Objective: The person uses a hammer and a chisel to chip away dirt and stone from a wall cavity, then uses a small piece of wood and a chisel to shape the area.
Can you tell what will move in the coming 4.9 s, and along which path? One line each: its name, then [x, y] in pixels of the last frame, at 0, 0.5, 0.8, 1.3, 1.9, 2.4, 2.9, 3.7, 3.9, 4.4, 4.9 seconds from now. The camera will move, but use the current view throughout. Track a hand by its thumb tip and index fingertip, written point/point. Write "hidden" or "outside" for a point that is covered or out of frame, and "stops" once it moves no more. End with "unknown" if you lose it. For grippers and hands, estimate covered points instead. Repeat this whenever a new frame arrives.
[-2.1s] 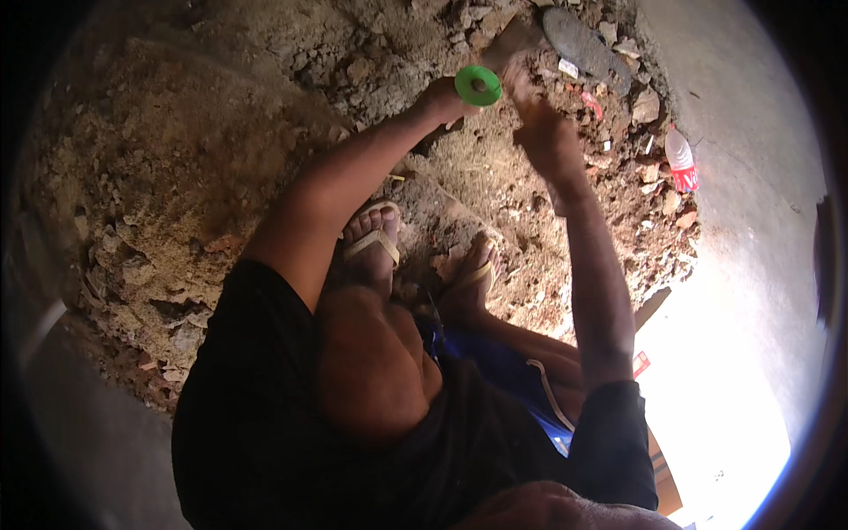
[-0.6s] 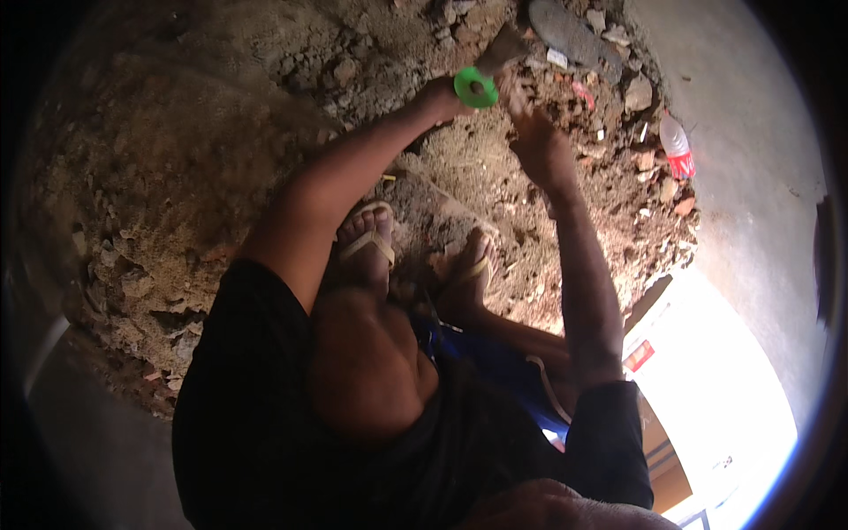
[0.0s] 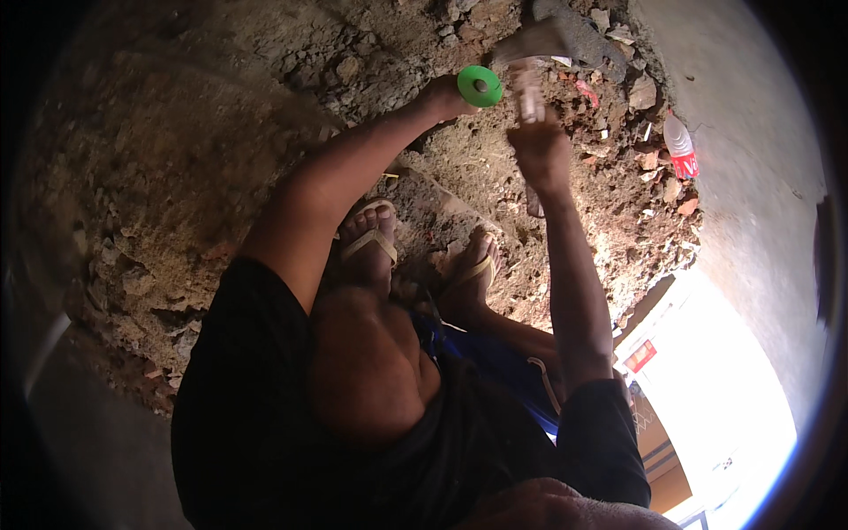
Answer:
hatchet with wooden handle: [529, 93] [511, 119] [519, 123] [491, 161] [539, 169] [591, 201] [546, 187] [547, 191] [590, 173] [572, 188] [548, 191]
left hand: [479, 112]/[477, 91] [478, 110]/[471, 87] [475, 119]/[472, 84] [474, 174]/[470, 151] [523, 201]/[521, 178] [470, 158]/[477, 118] [314, 184]/[306, 168] [502, 333]/[501, 245] [495, 330]/[492, 242] [495, 351]/[500, 258] [507, 352]/[500, 259]
right hand: [519, 128]/[530, 111] [493, 157]/[493, 145] [492, 150]/[495, 139] [457, 185]/[462, 176] [567, 160]/[569, 133] [619, 215]/[621, 206] [558, 201]/[567, 188] [571, 167]/[567, 157] [619, 169]/[624, 158] [600, 170]/[602, 160] [573, 166]/[573, 157]

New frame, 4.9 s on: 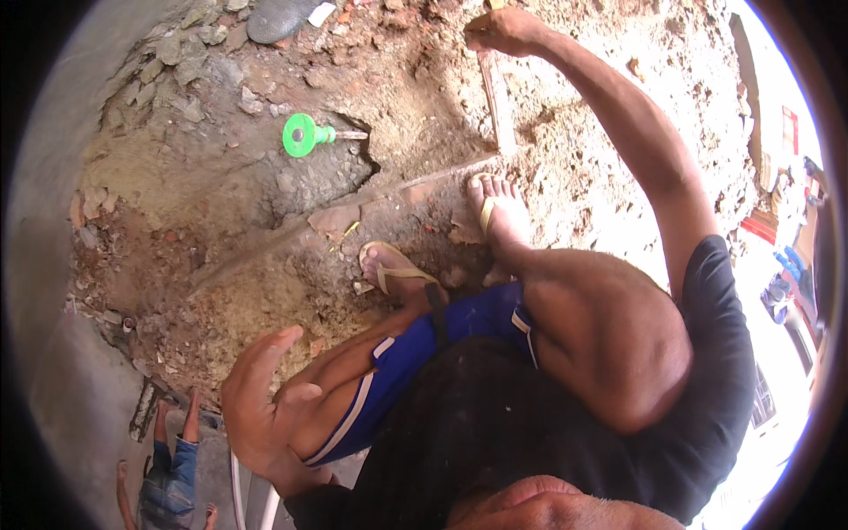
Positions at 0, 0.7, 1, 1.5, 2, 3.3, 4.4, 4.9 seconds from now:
hatchet with wooden handle: [494, 82] [491, 84] [459, 30] [460, 28] [503, 82] [455, 118] [484, 140] [491, 148]
left hand: [320, 390]/[284, 334] [323, 393]/[285, 337] [321, 395]/[285, 337] [323, 399]/[288, 342] [335, 399]/[298, 340] [457, 135]/[433, 92] [504, 182]/[500, 145] [494, 169]/[501, 166]
right hand: [479, 39]/[476, 29] [466, 36]/[465, 28] outside outside [493, 41]/[490, 13] [466, 121]/[465, 101] [523, 163]/[526, 182] [527, 170]/[531, 186]

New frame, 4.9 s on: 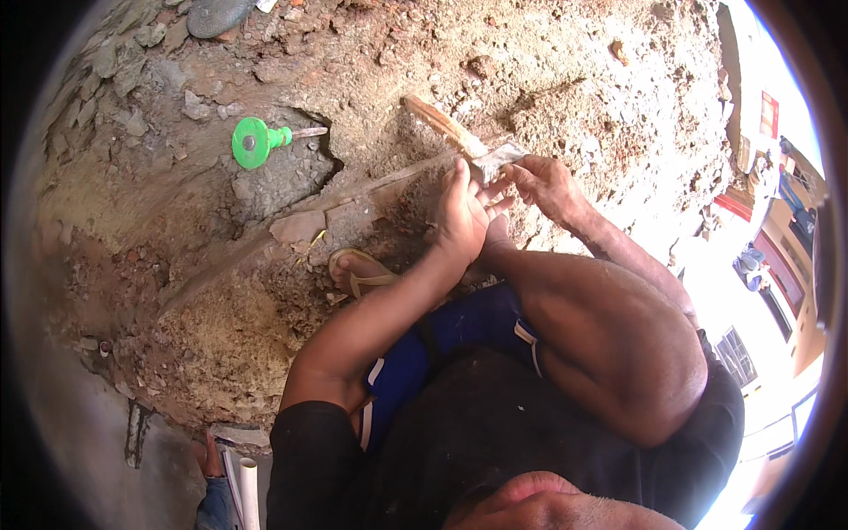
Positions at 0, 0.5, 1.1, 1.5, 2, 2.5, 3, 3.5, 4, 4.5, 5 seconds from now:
hatchet with wooden handle: [466, 142] [467, 153] [472, 155] [470, 151] [438, 118] [411, 82] [429, 95] [414, 106] [438, 116] [432, 114] [413, 107]
left hand: [471, 166]/[476, 159] [501, 164]/[495, 172] [504, 165]/[480, 165] [492, 160]/[490, 162] [422, 112]/[425, 112] [383, 87]/[397, 90] [412, 94]/[413, 94] [397, 112]/[401, 103] [432, 129]/[426, 117] [440, 123]/[432, 111] [433, 104]/[410, 89]
right hand: [508, 166]/[511, 181] [511, 188]/[510, 207] [512, 191]/[509, 200] [521, 185]/[517, 195] [498, 129]/[495, 127] [484, 147]/[486, 141] [453, 129]/[450, 93] [471, 77]/[464, 47] outside outside outside

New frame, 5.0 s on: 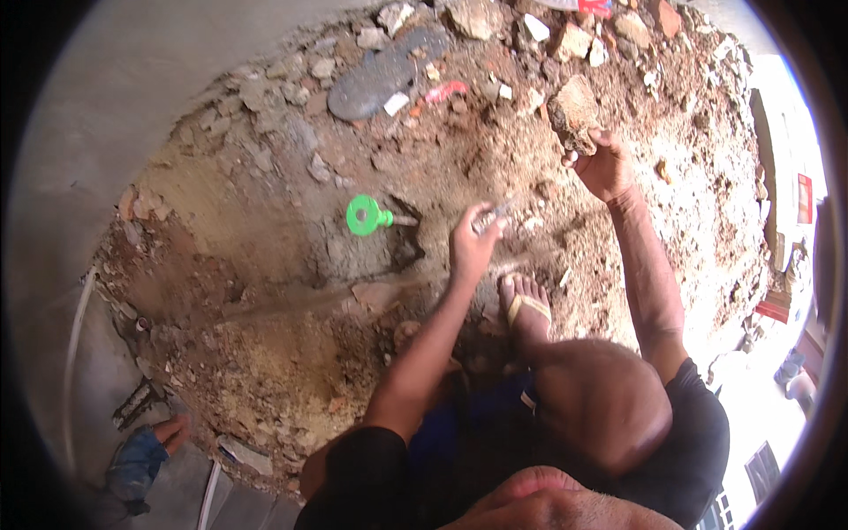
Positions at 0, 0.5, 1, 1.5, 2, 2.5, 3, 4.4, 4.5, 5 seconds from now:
hatchet with wooden handle: [489, 219] [495, 200] [500, 200] [502, 197] [488, 202] [491, 210] [494, 210] [505, 209] [506, 210] [491, 196]
flat brown stone slab: [574, 114] [548, 160] [557, 174] [559, 168] [503, 197] [456, 73] [464, 78] stops
pale chunky rock: [474, 17] [474, 17] [474, 17] [474, 17] [474, 17] [474, 17] [480, 21] [533, 26] stops
small thin wedge piece: hidden hidden hidden hidden hidden hidden hidden outside outside [532, 83]
right hand: [594, 128]/[574, 113] [539, 183]/[573, 133] [533, 193]/[547, 161] [534, 188]/[551, 154] [521, 193]/[520, 173] [472, 68]/[483, 40] [495, 46]/[490, 2] outside outside [549, 69]/[537, 72]

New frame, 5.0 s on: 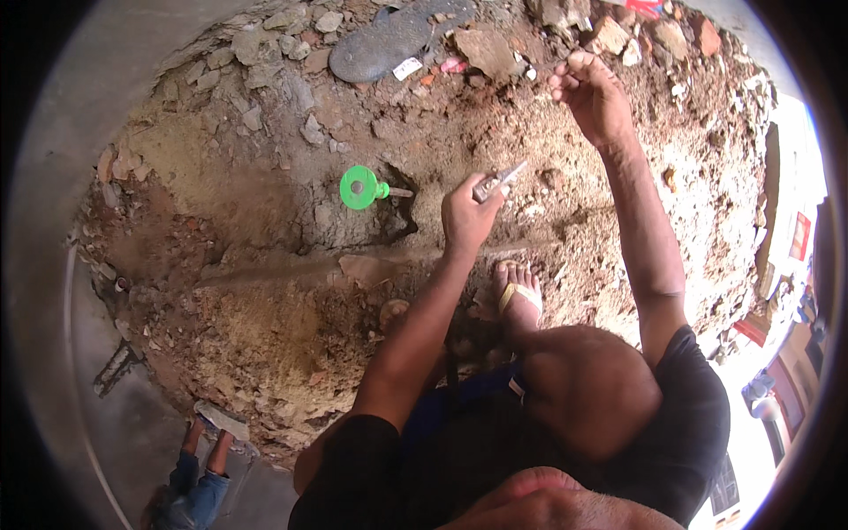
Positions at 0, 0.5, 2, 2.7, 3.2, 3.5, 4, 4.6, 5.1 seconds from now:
hatchet with wooden handle: [497, 182] [502, 194] [505, 200] [505, 201] [519, 189] [520, 183] [515, 199] [534, 186] [536, 188]
flat brown stone slab: [485, 52] [485, 52] [485, 52] [485, 52] [476, 43] [542, 67] [538, 181] [556, 176] [542, 175]
small thin wedge piece: [563, 73] [540, 196] [512, 190] hidden hidden hidden hidden hidden hidden
left hand: [501, 193]/[488, 180] [507, 206]/[497, 186] [516, 202]/[507, 185] [509, 195]/[502, 186] [509, 195]/[507, 188] [510, 192]/[507, 186] [521, 192]/[516, 183] [530, 193]/[525, 186] [531, 191]/[526, 183]
right hand: [583, 62]/[571, 63] [544, 202]/[538, 193] [516, 188]/[509, 155] [511, 204]/[501, 186] [485, 58]/[481, 19] [560, 72]/[528, 58] [539, 221]/[543, 152] [575, 190]/[549, 143] [543, 201]/[556, 144]

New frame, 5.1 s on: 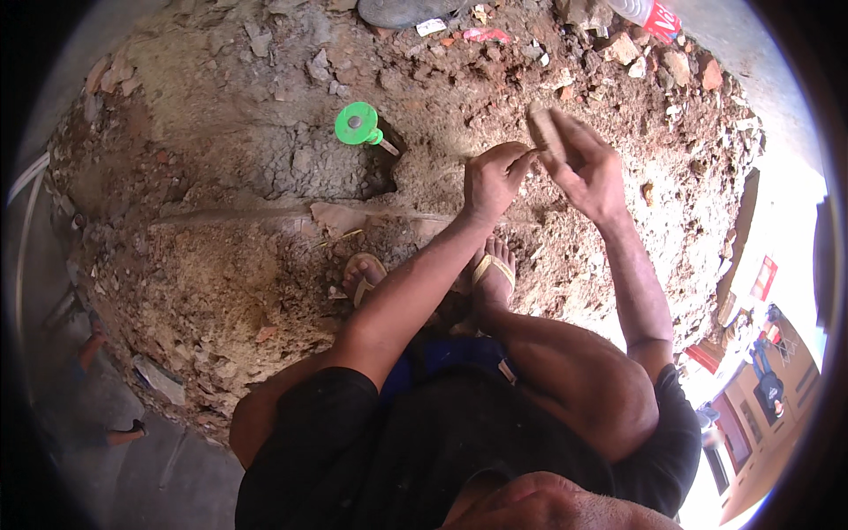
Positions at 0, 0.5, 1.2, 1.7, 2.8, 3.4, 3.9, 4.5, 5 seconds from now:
hatchet with wooden handle: [533, 154] [527, 154] [494, 174] [484, 195] [478, 129] [502, 139] [518, 144] stops
chisel with green hand guard: [363, 127] [363, 127] [363, 127] [366, 125] [585, 197] [609, 173] [574, 196] [632, 204] [640, 198]
flat brown stone slab: [547, 135] [585, 122] [521, 17] stops
left hand: [528, 156]/[524, 148] [524, 158]/[521, 150] [508, 184]/[502, 176] [498, 215]/[496, 205] [480, 138]/[465, 124] [501, 152]/[490, 133] [509, 154]/[501, 137] stops
right hand: [547, 156]/[563, 111] [571, 149]/[591, 97] [486, 72]/[499, 46] [362, 144]/[358, 134] [568, 228]/[593, 177] [579, 187]/[618, 147] [580, 217]/[581, 176] [610, 201]/[634, 160] [604, 204]/[629, 171]

